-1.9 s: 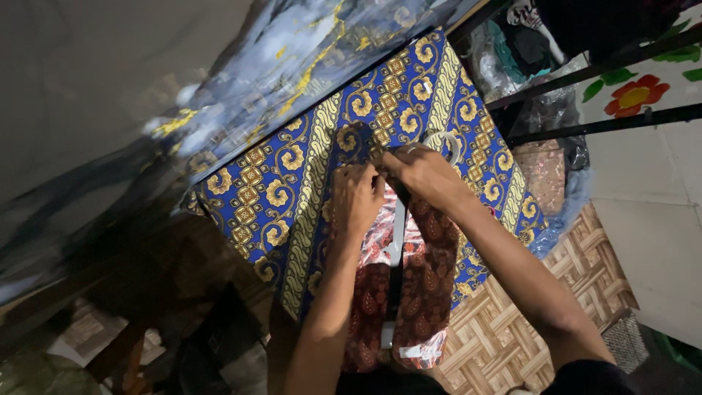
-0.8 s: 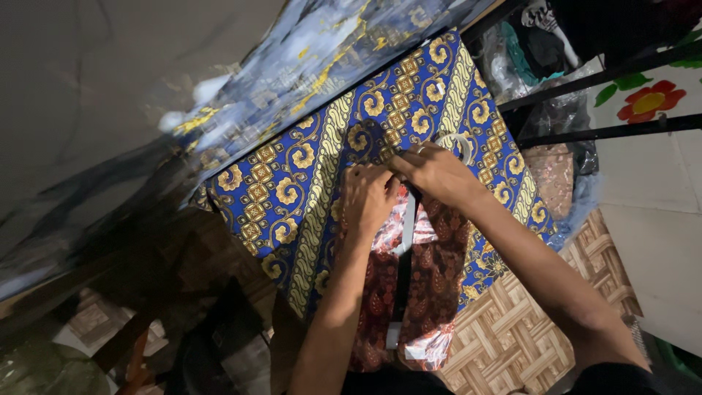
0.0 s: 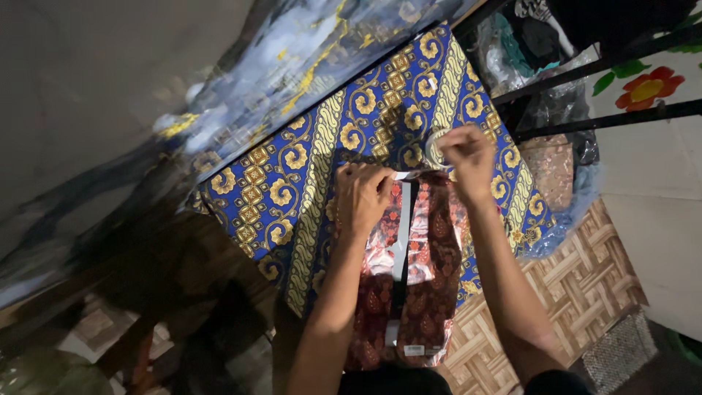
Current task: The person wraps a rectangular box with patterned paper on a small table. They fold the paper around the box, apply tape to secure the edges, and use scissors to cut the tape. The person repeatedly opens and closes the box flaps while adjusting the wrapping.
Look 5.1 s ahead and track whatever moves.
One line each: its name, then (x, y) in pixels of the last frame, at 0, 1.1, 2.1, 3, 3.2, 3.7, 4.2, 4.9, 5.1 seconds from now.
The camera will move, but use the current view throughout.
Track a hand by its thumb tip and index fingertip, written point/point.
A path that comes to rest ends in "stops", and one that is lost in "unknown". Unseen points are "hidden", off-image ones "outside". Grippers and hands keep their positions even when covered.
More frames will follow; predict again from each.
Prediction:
left hand: (392, 173)/(389, 174) (393, 167)/(390, 160) (391, 168)/(388, 161) (395, 162)/(392, 157) (393, 166)/(392, 158) (393, 166)/(389, 162) stops
right hand: (438, 145)/(447, 137) (465, 176)/(457, 169) (454, 173)/(469, 171) (401, 169)/(405, 160) (398, 166)/(403, 158) (397, 170)/(402, 160) stops

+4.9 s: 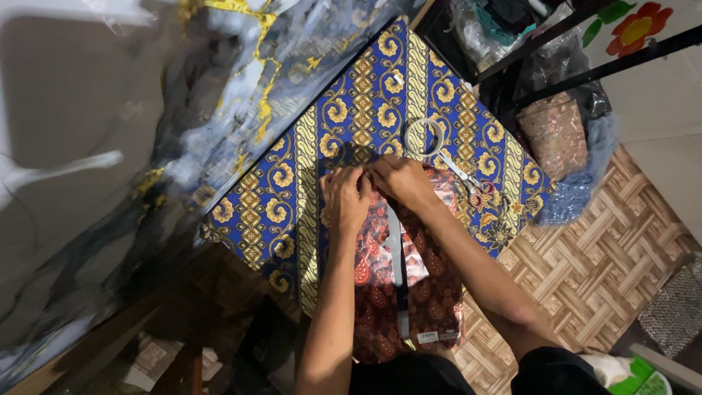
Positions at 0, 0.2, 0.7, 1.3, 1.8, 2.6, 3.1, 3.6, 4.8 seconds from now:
left hand: (363, 175)/(361, 169) (363, 176)/(361, 169) (362, 174)/(362, 168) (369, 173)/(366, 161) (403, 156)/(412, 124) (404, 147)/(409, 123) (401, 149)/(412, 128) stops
right hand: (373, 176)/(375, 168) (371, 176)/(376, 168) (377, 168)/(381, 159) (420, 164)/(427, 148) (421, 151)/(428, 144) (410, 156)/(415, 148) stops

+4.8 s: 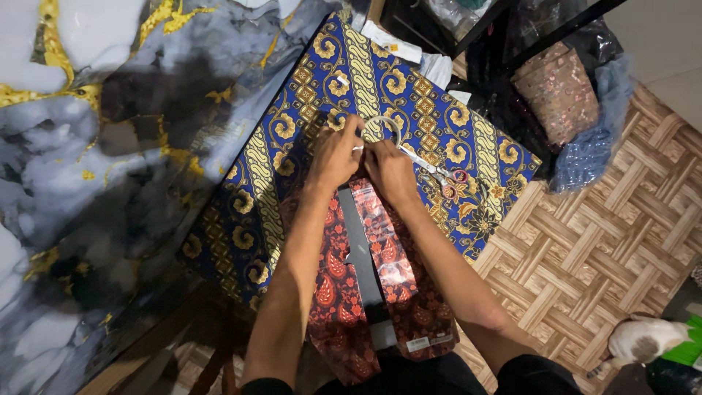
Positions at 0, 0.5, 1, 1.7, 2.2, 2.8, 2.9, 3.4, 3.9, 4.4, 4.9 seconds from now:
left hand: (355, 150)/(360, 125) (357, 150)/(359, 125) (341, 177)/(326, 159) (376, 223)/(364, 193) (369, 217)/(363, 193) (363, 222)/(302, 197) (364, 220)/(302, 192) (365, 216)/(305, 180) (326, 205)/(325, 177) (324, 207)/(328, 201) (324, 208)/(328, 203)
right hand: (367, 156)/(372, 150) (399, 133)/(397, 130) (375, 172)/(383, 144) (379, 161)/(383, 157) (383, 167)/(384, 168) (381, 180)/(384, 178) (382, 181)/(384, 179) (379, 184)/(379, 176) (382, 180)/(376, 174) (384, 183)/(380, 178) (385, 192)/(381, 187)

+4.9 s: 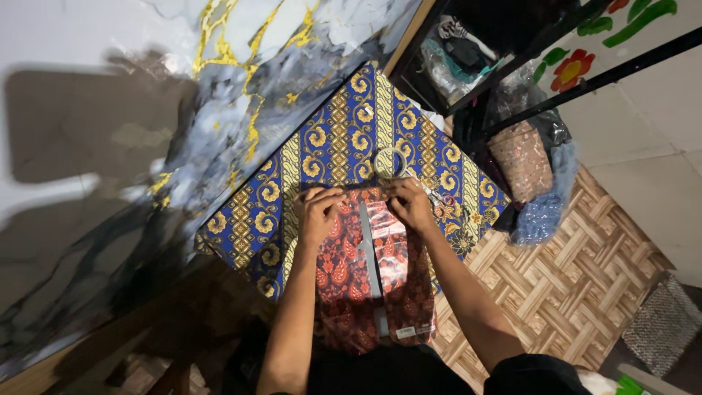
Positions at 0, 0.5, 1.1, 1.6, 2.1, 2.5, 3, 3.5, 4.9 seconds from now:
box wrapped in red patterned paper: (372, 266) (371, 270) (370, 268) (372, 267) (366, 272) (365, 284) (376, 272) (323, 273) (335, 241)
left hand: (338, 202)/(343, 198) (351, 208)/(342, 202) (348, 210)/(345, 205) (361, 220)/(357, 206) (350, 219)/(357, 204) (347, 230)/(353, 219) (351, 320)/(323, 310) (367, 321)/(355, 319) (287, 265)/(253, 233)
right hand: (392, 199)/(390, 194) (389, 208)/(382, 196) (356, 224)/(371, 187) (359, 218)/(374, 183) (365, 226)/(381, 199) (369, 253)/(377, 223) (417, 279)/(425, 266) (364, 241)/(362, 214) (381, 249)/(384, 242)

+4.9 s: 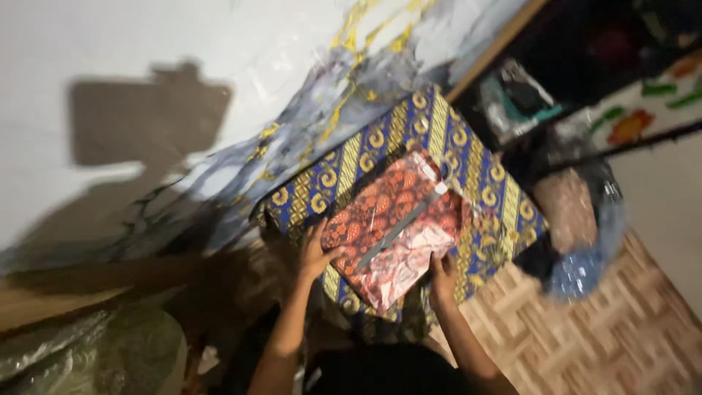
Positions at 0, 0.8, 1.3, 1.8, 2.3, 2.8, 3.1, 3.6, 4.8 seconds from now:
box wrapped in red patterned paper: (393, 230) (386, 231) (394, 239) (389, 244) (381, 255) (388, 256) (389, 256) (388, 249) (431, 220)
left hand: (346, 244)/(324, 210) (352, 256)/(339, 209) (385, 195)/(375, 182) (399, 205)/(390, 175) (394, 211)/(381, 173) (410, 229)/(415, 198) (451, 222)/(456, 210) (392, 191)/(379, 198) (384, 166)/(398, 168)
right hand: (435, 245)/(437, 241) (417, 242)/(448, 239) (431, 227)/(450, 219) (428, 235)/(465, 228) (421, 247)/(454, 236) (426, 239)/(467, 237) (429, 241)/(468, 238) (434, 237)/(446, 241) (456, 254)/(501, 249)

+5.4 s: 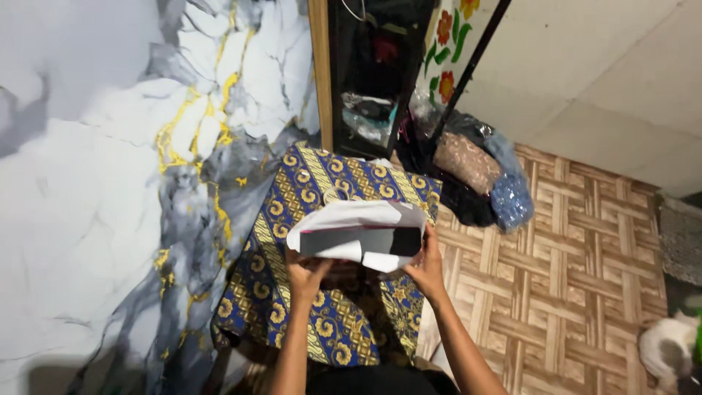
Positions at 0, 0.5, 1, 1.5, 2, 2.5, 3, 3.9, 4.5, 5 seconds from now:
box wrapped in red patterned paper: (358, 240) (356, 244) (364, 248) (360, 242) (366, 249) (371, 253) (366, 247) (374, 253) (373, 247) (365, 241)
left hand: (332, 255)/(305, 232) (324, 249)/(305, 228) (317, 253)/(308, 233) (337, 256)/(311, 226) (339, 261)/(308, 232) (348, 287)/(316, 247) (328, 266)/(299, 238) (335, 259)/(336, 256) (330, 240)/(315, 224) (319, 242)/(304, 219)
right hand: (396, 261)/(424, 220) (450, 287)/(449, 266) (457, 340)/(461, 334) (466, 366)/(471, 356) (471, 366)/(476, 354) (423, 283)/(425, 243) (408, 256)/(434, 215) (414, 263)/(409, 261) (407, 243)/(419, 221) (395, 250)/(412, 231)

